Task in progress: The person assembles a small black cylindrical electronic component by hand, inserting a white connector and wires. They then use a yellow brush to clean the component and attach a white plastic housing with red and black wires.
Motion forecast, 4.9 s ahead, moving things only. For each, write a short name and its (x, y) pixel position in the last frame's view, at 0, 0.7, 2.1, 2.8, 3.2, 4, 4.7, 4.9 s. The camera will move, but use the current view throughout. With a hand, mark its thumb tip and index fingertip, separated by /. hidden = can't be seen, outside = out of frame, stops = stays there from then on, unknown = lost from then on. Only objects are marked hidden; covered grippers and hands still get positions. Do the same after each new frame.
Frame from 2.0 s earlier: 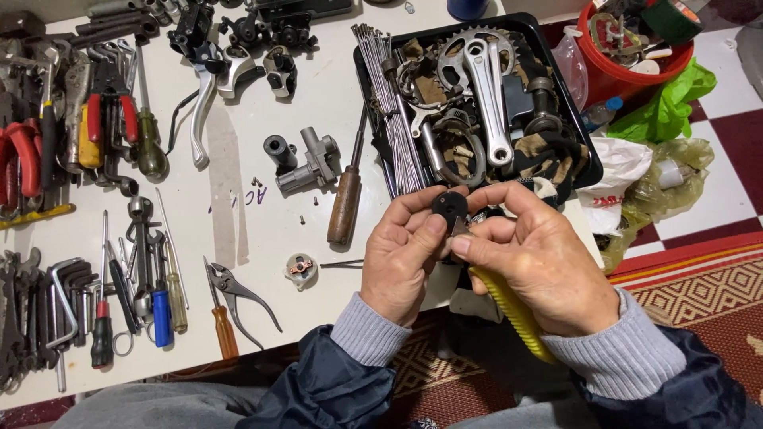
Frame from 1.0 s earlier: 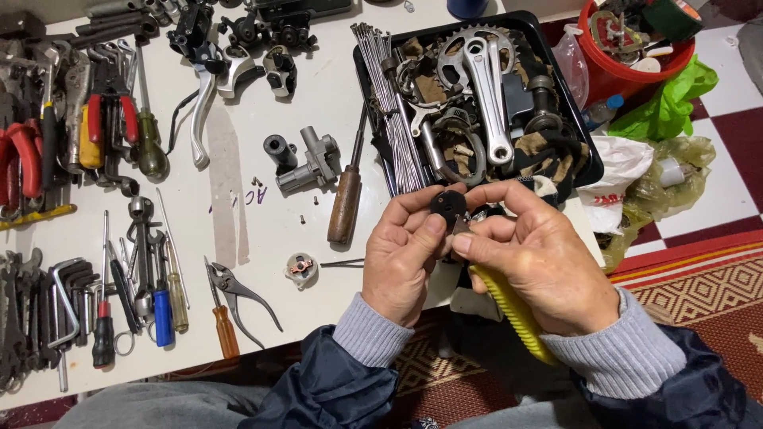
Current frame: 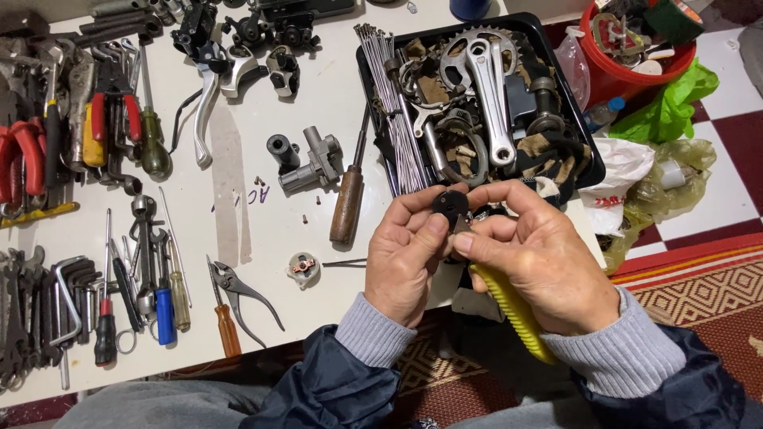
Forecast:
black round switch base with wires: (451, 206) (450, 205) (449, 205) (450, 205) (451, 205) (441, 198) (424, 212) (405, 228)
yellow utility knife: (507, 300) (508, 302) (504, 300) (509, 299) (509, 298) (510, 286) (472, 200) (456, 182)
left hand: (441, 224)/(439, 195) (441, 224)/(439, 193) (441, 223)/(437, 194) (443, 222)/(438, 195) (442, 222)/(438, 193) (429, 212)/(427, 185) (410, 225)/(408, 195) (389, 237)/(391, 212)
right hand: (465, 243)/(461, 205) (467, 243)/(463, 205) (463, 242)/(461, 204) (467, 242)/(464, 201) (468, 241)/(462, 202) (476, 231)/(463, 196) (454, 141)/(458, 122) (431, 118)/(443, 108)

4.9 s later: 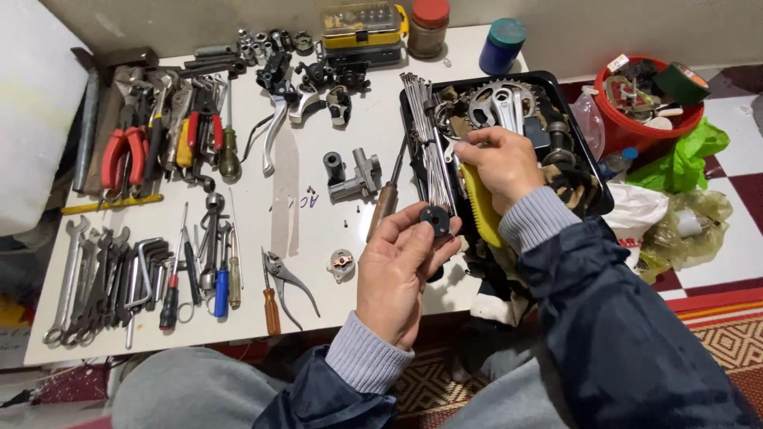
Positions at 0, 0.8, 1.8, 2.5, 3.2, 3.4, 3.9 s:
black round switch base with wires: (435, 220) (417, 245) hidden (506, 249) (465, 229) (463, 242) (387, 271)
yellow utility knife: (478, 200) (459, 184) (459, 184) (459, 184) (459, 184) (459, 184) (451, 184)
black and cream striped cloth: (495, 286) (495, 286) (503, 248) (540, 247) (560, 248) (542, 235) (532, 204)
left hand: (422, 224)/(423, 208) (404, 250)/(411, 233) (480, 243)/(479, 230) (493, 243)/(501, 231) (449, 229)/(454, 214) (446, 241)/(454, 228) (364, 267)/(381, 251)
right hand: (460, 144)/(470, 138) (457, 140)/(468, 118) (504, 254)/(513, 235) (556, 218)/(561, 193) (575, 224)/(583, 204) (538, 248)/(546, 225) (457, 217)/(483, 200)

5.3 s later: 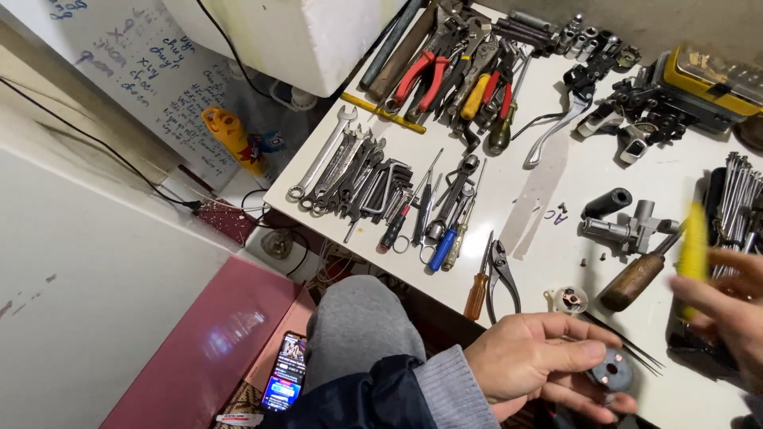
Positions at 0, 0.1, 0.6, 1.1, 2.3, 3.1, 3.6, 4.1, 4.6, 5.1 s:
black round switch base with wires: (612, 369) (607, 368) (568, 377) (537, 321) (610, 360) (626, 365) (623, 367) (616, 369) (615, 368) (622, 375)
yellow utility knife: (693, 256) (626, 234) (436, 189) (442, 197) stops
left hand: (596, 350)/(616, 349) (590, 346)/(611, 346) (547, 354)/(571, 345) (521, 306)/(543, 299) (594, 347)/(605, 331) (609, 358)/(623, 344) (614, 358)/(616, 346) (611, 362)/(613, 356) (609, 364)/(612, 356) (613, 376)/(629, 354)
right hand: (657, 274)/(691, 245) (613, 263)/(636, 225) (433, 220)/(448, 189) (528, 194)/(534, 211) (603, 396)/(612, 339) (627, 397)/(629, 352) (629, 398)/(627, 364) (633, 388)/(610, 370) (633, 388)/(608, 375) (620, 404)/(624, 368)

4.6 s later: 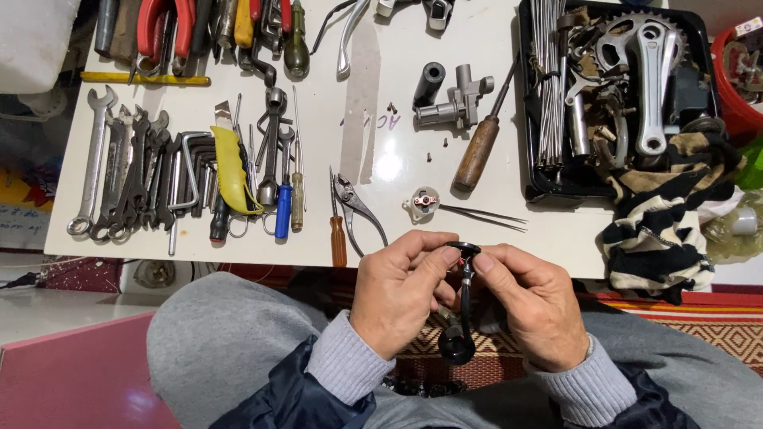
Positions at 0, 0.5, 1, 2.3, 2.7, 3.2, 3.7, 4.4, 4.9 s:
left hand: (452, 257)/(458, 243) (457, 268)/(466, 237) (454, 259)/(462, 246) (440, 248)/(442, 260) (437, 248)/(439, 263) (442, 250)/(450, 246) (434, 251)/(443, 257) (436, 252)/(442, 257) (447, 269)/(451, 274)
right hand: (483, 264)/(464, 261) (479, 283)/(475, 246) (491, 257)/(466, 261) (484, 251)/(463, 266) (502, 240)/(454, 251) (473, 297)/(464, 240) (469, 308)/(475, 241) (471, 294)/(470, 241) (477, 286)/(481, 253)

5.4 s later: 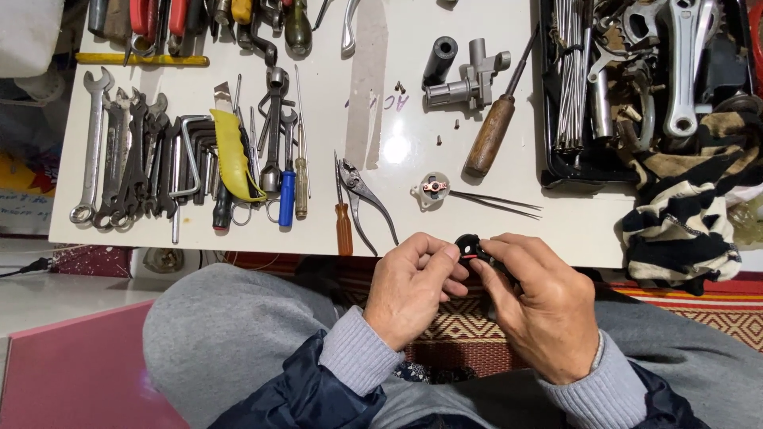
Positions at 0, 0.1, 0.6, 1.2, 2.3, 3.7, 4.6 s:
black round switch base with wires: (469, 248) (470, 248) (487, 238) (493, 239) (514, 219) (485, 220) (494, 237)
white plastic housing with copper contact: (433, 189) (433, 189) (433, 188) (430, 187) (435, 182) (471, 222) (479, 240)
left hand: (451, 256)/(457, 260) (452, 256)/(458, 261) (430, 209)/(421, 167) (429, 202)/(426, 165) (447, 197)/(425, 164) (485, 249)/(487, 203) (472, 228)/(488, 214)
right hand: (484, 269)/(484, 246) (485, 267)/(485, 249) (501, 255)/(503, 240) (510, 259)/(508, 243) (534, 239)/(534, 218) (509, 237)/(501, 213) (525, 244)/(510, 238)

